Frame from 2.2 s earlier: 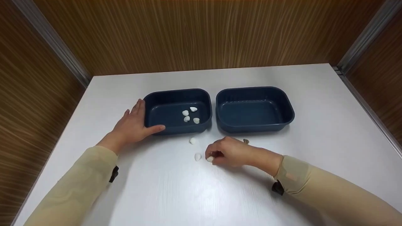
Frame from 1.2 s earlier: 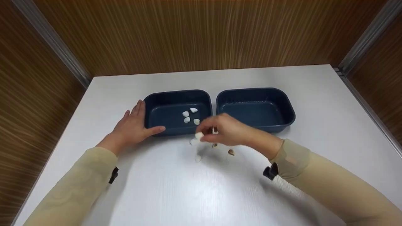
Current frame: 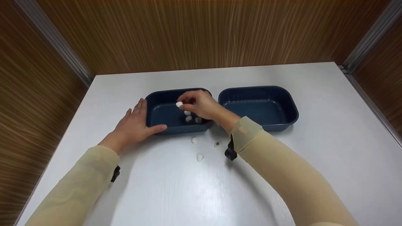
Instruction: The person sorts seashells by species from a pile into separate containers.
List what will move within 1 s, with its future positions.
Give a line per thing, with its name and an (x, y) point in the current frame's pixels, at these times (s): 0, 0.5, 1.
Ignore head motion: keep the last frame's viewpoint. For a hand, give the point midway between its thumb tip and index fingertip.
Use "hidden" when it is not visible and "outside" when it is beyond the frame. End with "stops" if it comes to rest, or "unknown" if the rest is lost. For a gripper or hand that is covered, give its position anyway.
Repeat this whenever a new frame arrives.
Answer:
white seashell: (180, 104) (181, 116) (181, 116)

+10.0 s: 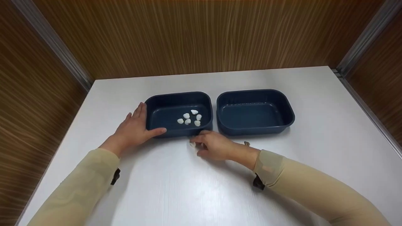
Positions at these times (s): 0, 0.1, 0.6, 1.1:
white seashell: (192, 145) (192, 146) (195, 157) (196, 158)
right hand: (198, 145) (198, 146) (200, 155) (200, 156)

